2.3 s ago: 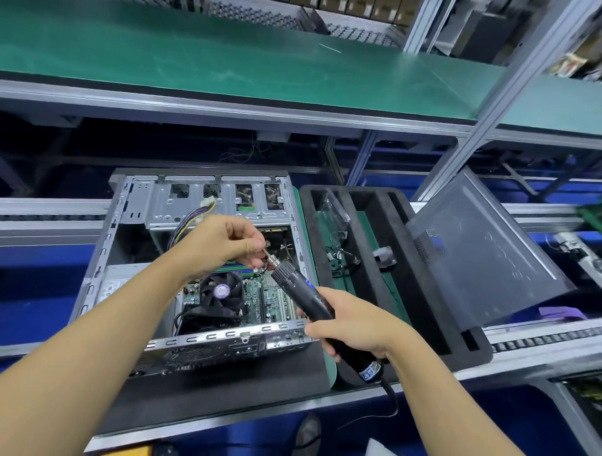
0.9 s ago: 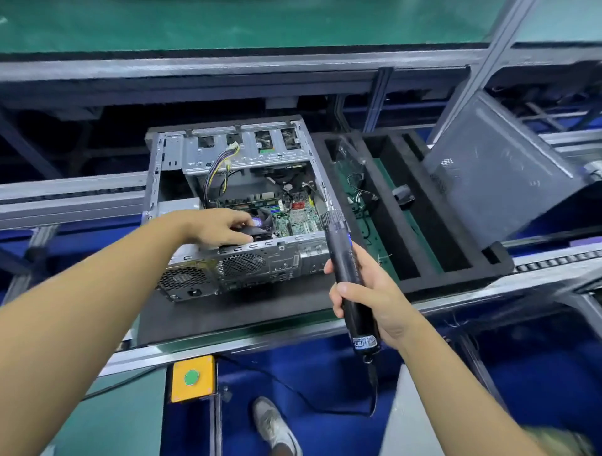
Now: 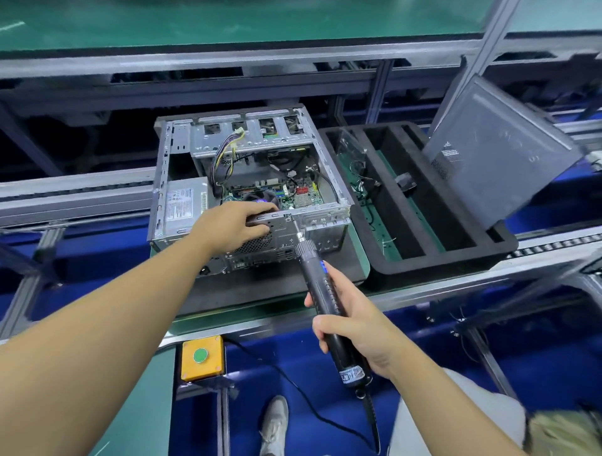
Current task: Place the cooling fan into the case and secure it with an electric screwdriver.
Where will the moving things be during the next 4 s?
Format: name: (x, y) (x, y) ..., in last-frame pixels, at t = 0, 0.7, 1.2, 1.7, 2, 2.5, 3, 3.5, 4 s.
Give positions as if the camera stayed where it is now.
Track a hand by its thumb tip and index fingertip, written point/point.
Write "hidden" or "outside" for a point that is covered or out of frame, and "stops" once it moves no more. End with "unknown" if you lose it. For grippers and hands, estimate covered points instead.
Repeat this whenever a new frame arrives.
black electric screwdriver: (330, 313) (303, 310) (303, 310) (300, 311) (294, 311) (298, 309) (297, 309) (295, 309) (301, 310)
small screw: (295, 223) (268, 226) (269, 225) (270, 227) (268, 226) (268, 226) (269, 226) (268, 226) hidden
right hand: (312, 324)/(312, 263) (286, 322)/(289, 262) (285, 321)/(290, 262) (280, 319)/(286, 262) (273, 314)/(269, 269) (278, 314)/(277, 262) (275, 317)/(280, 260) (275, 317)/(276, 262) (281, 319)/(282, 263)

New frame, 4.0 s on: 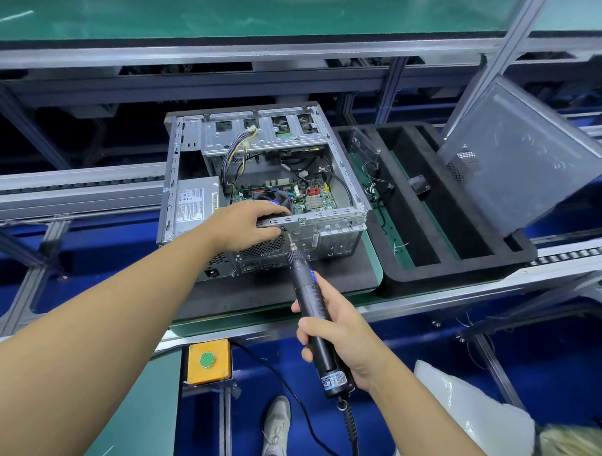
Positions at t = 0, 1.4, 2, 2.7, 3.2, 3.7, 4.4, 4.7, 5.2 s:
black electric screwdriver: (317, 322) (312, 321) (314, 316) (310, 317) (311, 322) (313, 317) (322, 335) (324, 334) (325, 329)
left hand: (278, 229)/(289, 211) (282, 229)/(291, 205) (281, 229)/(291, 209) (280, 229)/(290, 212) (278, 228)/(290, 209) (280, 228)/(289, 206) (283, 228)/(292, 211) (286, 228)/(278, 217) (281, 228)/(285, 225)
right hand: (296, 332)/(297, 270) (290, 329)/(310, 261) (294, 324)/(310, 255) (288, 325)/(301, 260) (288, 332)/(303, 264) (293, 324)/(310, 259) (310, 341)/(305, 286) (312, 342)/(307, 285) (313, 338)/(308, 281)

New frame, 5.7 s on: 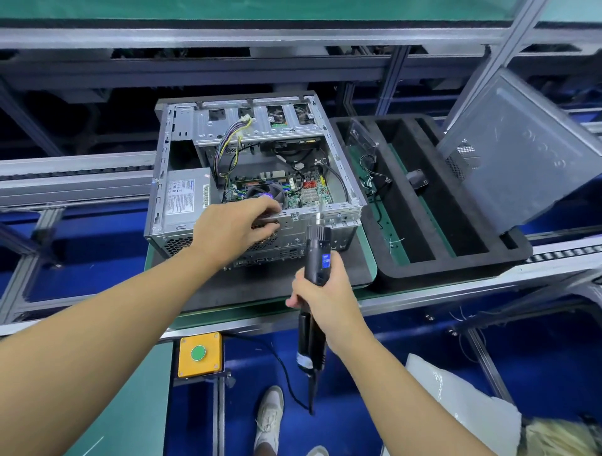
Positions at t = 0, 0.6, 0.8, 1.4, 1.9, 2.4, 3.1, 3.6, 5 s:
black electric screwdriver: (314, 299) (290, 251) (293, 251) (320, 204) (311, 189) (311, 181) (307, 187) (310, 190) (326, 213)
black cooling fan: hidden hidden hidden hidden (245, 221) (246, 219) (265, 214) (264, 211) hidden
left hand: (276, 225)/(275, 208) (274, 224)/(272, 219) (272, 226)/(269, 219) (270, 228)/(275, 217) (264, 219)/(271, 218) (265, 214)/(277, 210) (278, 231)/(276, 210) (277, 229)/(274, 208) (276, 229)/(277, 221)
right hand: (295, 281)/(303, 263) (279, 222)/(298, 224) (280, 224)/(299, 224) (290, 207)/(296, 195) (280, 194)/(286, 192) (280, 187)/(292, 184) (274, 188)/(284, 186) (277, 189)/(285, 187) (298, 195)/(307, 193)

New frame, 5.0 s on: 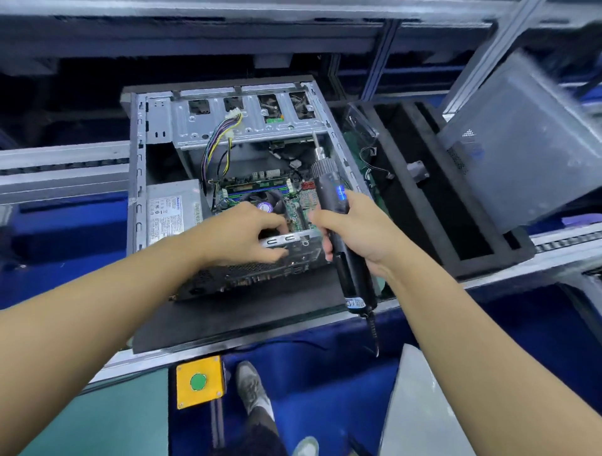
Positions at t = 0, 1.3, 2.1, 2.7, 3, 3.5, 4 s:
black electric screwdriver: (342, 237) (308, 272) (310, 241) (289, 297) (286, 295) (289, 294) (296, 297)
left hand: (282, 253)/(283, 243) (290, 252)/(280, 228) (280, 224)/(280, 214) (229, 172)/(242, 165) (238, 174)/(246, 174) (240, 181)/(251, 178) (247, 183)/(258, 189)
right hand: (309, 216)/(319, 214) (292, 243)/(307, 244) (279, 217)/(295, 211) (253, 249)/(261, 263) (250, 248)/(254, 258) (255, 246)/(257, 260) (261, 247)/(266, 262)

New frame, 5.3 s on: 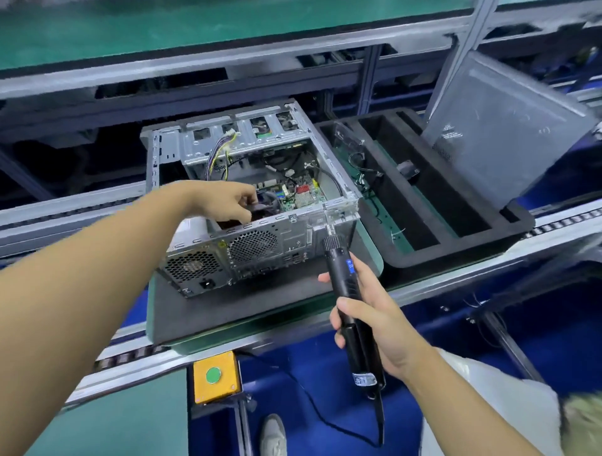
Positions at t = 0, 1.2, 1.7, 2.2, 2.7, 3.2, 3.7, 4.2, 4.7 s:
black electric screwdriver: (353, 315) (319, 350) (317, 347) (317, 347) (316, 347) (315, 349) (312, 346) (309, 341) (308, 340)
small screw: (325, 211) (287, 264) (282, 261) (286, 265) (285, 265) (285, 266) (283, 264) (281, 259) (280, 258)
left hand: (249, 219)/(251, 213) (267, 244)/(272, 208) (267, 245)/(272, 206) (266, 243)/(273, 210) (267, 243)/(273, 210) (267, 243)/(271, 205) (266, 243)/(271, 208) (266, 243)/(271, 204) (267, 242)/(270, 202)
right hand: (336, 305)/(336, 254) (296, 358)/(307, 287) (294, 355)/(304, 287) (295, 354)/(305, 287) (294, 354)/(304, 288) (294, 356)/(304, 289) (291, 353)/(302, 288) (289, 347)/(301, 284) (287, 345)/(299, 284)

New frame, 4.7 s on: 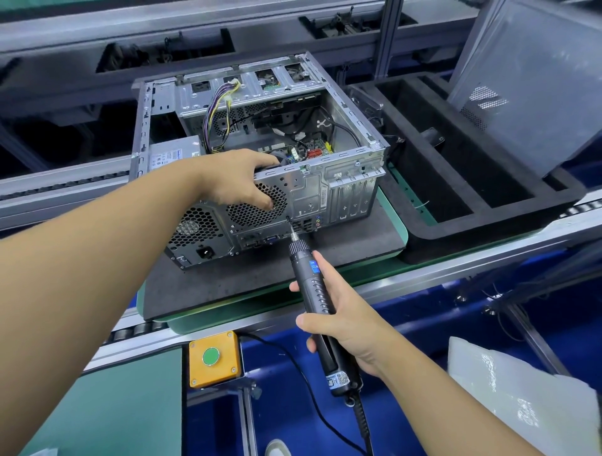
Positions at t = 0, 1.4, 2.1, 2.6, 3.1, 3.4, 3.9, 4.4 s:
black electric screwdriver: (321, 317) (322, 315) (327, 311) (321, 312) (324, 308) (336, 328) (365, 278) (408, 206)
left hand: (273, 203)/(277, 159) (273, 203)/(275, 160) (273, 203)/(275, 165) (272, 206)/(280, 177) (271, 206)/(281, 180) (280, 203)/(282, 182) (294, 153)/(275, 172) (301, 168)/(274, 194)
right hand: (296, 321)/(311, 252) (294, 321)/(305, 250) (300, 317)/(311, 248) (297, 318)/(309, 248) (299, 312)/(309, 244) (304, 329)/(309, 262) (335, 279)/(330, 224) (383, 216)/(355, 165)

